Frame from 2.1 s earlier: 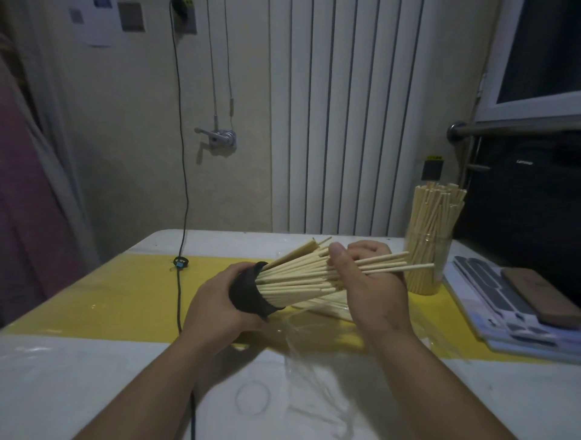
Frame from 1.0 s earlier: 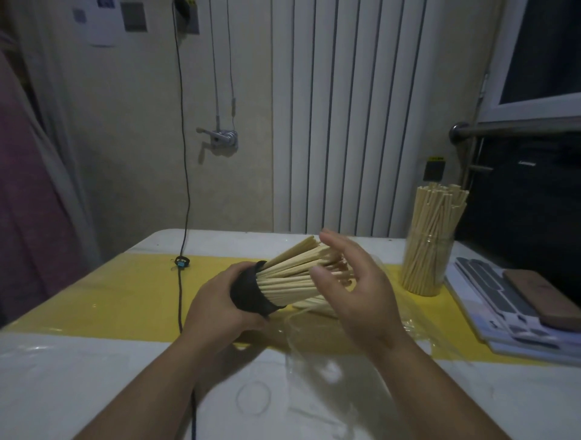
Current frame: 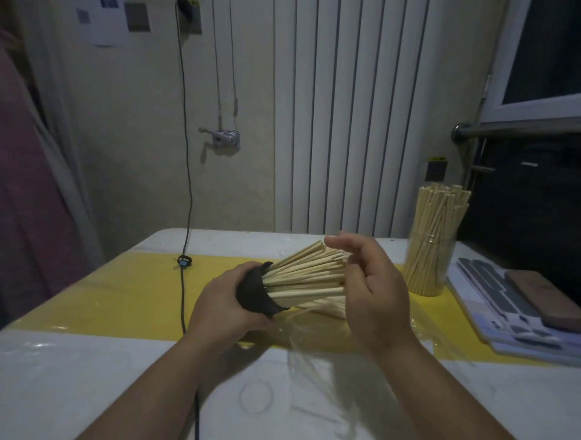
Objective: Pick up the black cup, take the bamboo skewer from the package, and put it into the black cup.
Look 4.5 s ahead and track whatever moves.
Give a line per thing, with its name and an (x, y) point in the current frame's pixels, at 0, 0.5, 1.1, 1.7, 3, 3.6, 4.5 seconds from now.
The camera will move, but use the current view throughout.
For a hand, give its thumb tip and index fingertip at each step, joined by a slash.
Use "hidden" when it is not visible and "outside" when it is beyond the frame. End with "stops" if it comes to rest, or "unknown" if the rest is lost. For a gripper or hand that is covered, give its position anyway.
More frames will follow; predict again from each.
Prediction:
black cup: (253, 294) (246, 289) (245, 288) stops
clear plastic package: (335, 347) (335, 347) (354, 314) (358, 317) (356, 312) (353, 311) (343, 333)
small bunch of bamboo skewers: hidden hidden hidden (365, 321) (361, 328) (362, 325) (373, 268)
left hand: (274, 327)/(274, 267) (270, 319)/(262, 263) (266, 312)/(253, 262) (270, 312)/(253, 261) (268, 311)/(251, 261) stops
right hand: (350, 262)/(325, 241) (362, 255)/(350, 245) (320, 335)/(312, 320) (334, 326)/(321, 314) (330, 328)/(338, 334) (315, 315)/(346, 328) (358, 236)/(366, 264)

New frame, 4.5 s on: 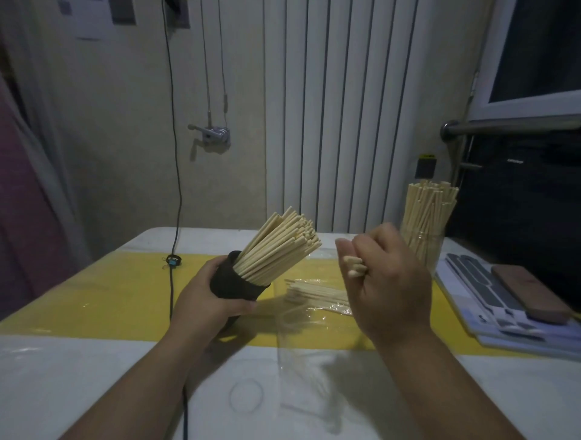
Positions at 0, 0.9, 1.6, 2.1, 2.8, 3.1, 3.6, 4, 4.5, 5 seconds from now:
black cup: (231, 286) (240, 290) (242, 292) (240, 292) (236, 288) stops
clear plastic package: (334, 331) (334, 331) (334, 331) (334, 331) (334, 331) (334, 331) (344, 314) stops
small bunch of bamboo skewers: (361, 265) (342, 260) (314, 272) (295, 273) hidden hidden hidden hidden hidden hidden
left hand: (257, 307)/(237, 260) (261, 323)/(257, 269) (262, 326)/(260, 268) (262, 326)/(260, 267) (259, 316)/(249, 262) (257, 310)/(243, 261) stops
right hand: (347, 233)/(355, 261) (335, 239)/(327, 253) (335, 246)/(330, 252) (322, 252)/(313, 224) (351, 253)/(344, 248) (334, 291)/(328, 304) (306, 324)/(300, 306) (326, 310)/(322, 313) (323, 310)/(315, 310) (314, 316)/(316, 313)

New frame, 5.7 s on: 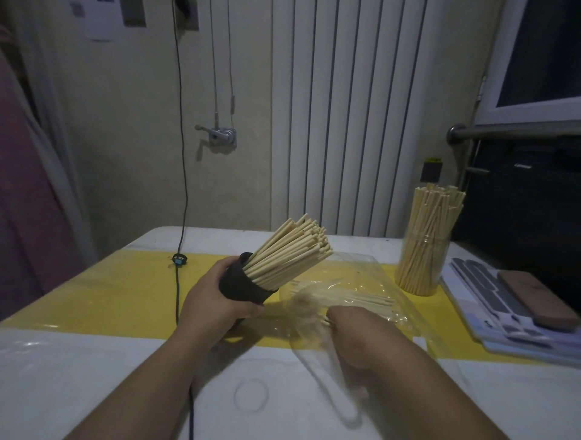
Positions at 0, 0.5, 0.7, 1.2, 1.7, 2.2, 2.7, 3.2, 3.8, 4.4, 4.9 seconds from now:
black cup: (240, 287) (239, 286) (239, 287) (241, 288) (246, 291) (250, 293) (251, 294) (251, 293) (245, 291) (238, 285) (242, 290)
clear plastic package: (350, 316) (335, 336) (335, 336) (335, 336) (335, 336) (335, 336) (335, 336) (335, 336) (335, 336) (341, 318) (353, 316)
small bunch of bamboo skewers: (359, 328) (375, 317) (363, 301) (374, 286) (357, 264) (344, 271) (311, 279) (298, 279) hidden hidden hidden
left hand: (262, 310)/(246, 260) (262, 310)/(245, 260) (261, 309)/(245, 259) (263, 317)/(251, 264) (266, 325)/(262, 267) (269, 330)/(269, 271) (269, 331)/(270, 272) (269, 329)/(268, 269) (266, 326)/(265, 268) (262, 308)/(247, 255) (264, 303)/(243, 264)
right hand: (327, 326)/(328, 328) (331, 322)/(355, 323) (328, 298)/(356, 305) (365, 245)/(356, 258) (344, 236)/(332, 258) (328, 248)/(325, 254) (329, 251)/(323, 252) (324, 259)/(306, 245) (364, 259)/(355, 270) (332, 334)/(319, 343) (340, 322)/(326, 310)

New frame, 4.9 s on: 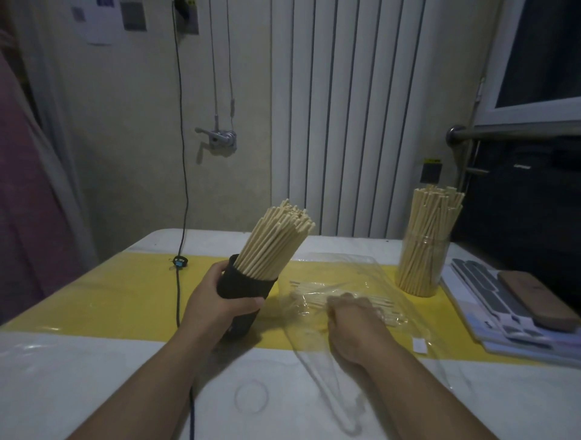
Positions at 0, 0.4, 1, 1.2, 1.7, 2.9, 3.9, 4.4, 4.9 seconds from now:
black cup: (242, 292) (244, 292) (244, 292) (244, 293) (245, 295) (247, 295) (248, 295) (254, 294) (255, 294)
clear plastic package: (352, 318) (355, 320) (354, 319) (354, 319) (351, 316) (331, 329) stops
small bunch of bamboo skewers: hidden (352, 309) (351, 315) (354, 319) (355, 334) (371, 317) (377, 252) (337, 250) (321, 229)
left hand: (264, 305)/(243, 266) (267, 309)/(245, 266) (267, 308)/(246, 266) (270, 312)/(250, 268) (270, 307)/(244, 261) (269, 306)/(247, 269) (271, 310)/(248, 267) (278, 313)/(258, 264) (276, 314)/(258, 265)
right hand: (340, 324)/(326, 311) (326, 311)/(322, 298) (332, 312)/(331, 305) (323, 315)/(321, 309) (338, 338)/(340, 333) (328, 315)/(342, 317) (364, 230)/(364, 223) (333, 226)/(320, 243) (307, 205)/(311, 217)

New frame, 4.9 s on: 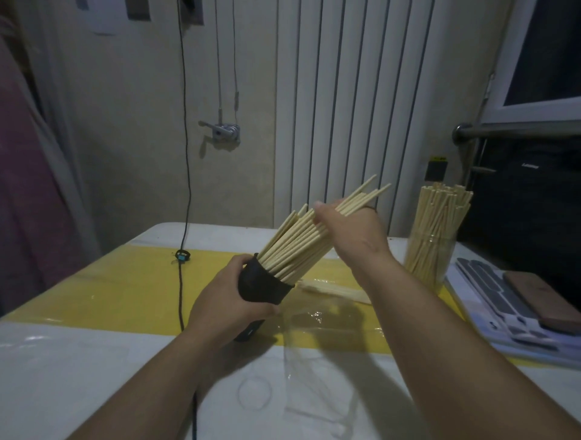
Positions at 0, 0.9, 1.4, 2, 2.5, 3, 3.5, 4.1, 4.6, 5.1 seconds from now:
clear plastic package: (340, 327) (340, 327) (340, 327) (349, 317) (355, 311) (360, 316) (358, 312) (357, 308) (359, 301) (354, 301)
small bunch of bamboo skewers: (327, 225) (292, 243) hidden hidden hidden hidden hidden hidden hidden hidden
small bunch of bamboo skewers: (343, 292) (343, 292) (343, 292) (343, 292) (343, 292) (343, 292) (340, 292) (337, 297) (349, 300) (383, 337)
left hand: (280, 311)/(262, 261) (279, 310)/(261, 262) (277, 307)/(254, 259) stops
right hand: (313, 200)/(317, 213) (317, 206)/(311, 198) (352, 263)/(341, 274) (331, 328)/(332, 340) (332, 354)/(322, 317) (317, 313)/(329, 282) (328, 302)/(322, 293) (324, 301)/(320, 300) (330, 305)/(330, 297) (339, 321)/(341, 327)

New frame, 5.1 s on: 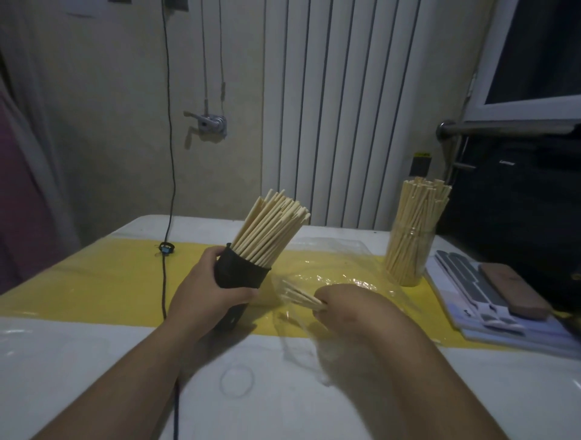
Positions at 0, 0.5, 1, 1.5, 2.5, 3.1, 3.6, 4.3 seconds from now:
black cup: (237, 280) (234, 279) (234, 279) (235, 280) (242, 281) (242, 283) (244, 283) (225, 267)
clear plastic package: (336, 290) (320, 292) (316, 286) (303, 296) stops
small bunch of bamboo skewers: (343, 310) (356, 303) (355, 317) (340, 264) (328, 235) (312, 240) (296, 249) hidden
left hand: (260, 294)/(235, 251) (256, 291)/(232, 252) (254, 291)/(232, 252) (257, 295)/(234, 254) (257, 307)/(248, 253) (257, 309)/(249, 253) (259, 310)/(250, 254) (247, 262)/(216, 236)
right hand: (321, 310)/(324, 316) (313, 311)/(323, 308) (317, 316)/(307, 306) (301, 240)/(315, 261) (335, 217)/(318, 233) (331, 202)/(364, 199) (329, 214)/(336, 197) (339, 258)/(336, 241)

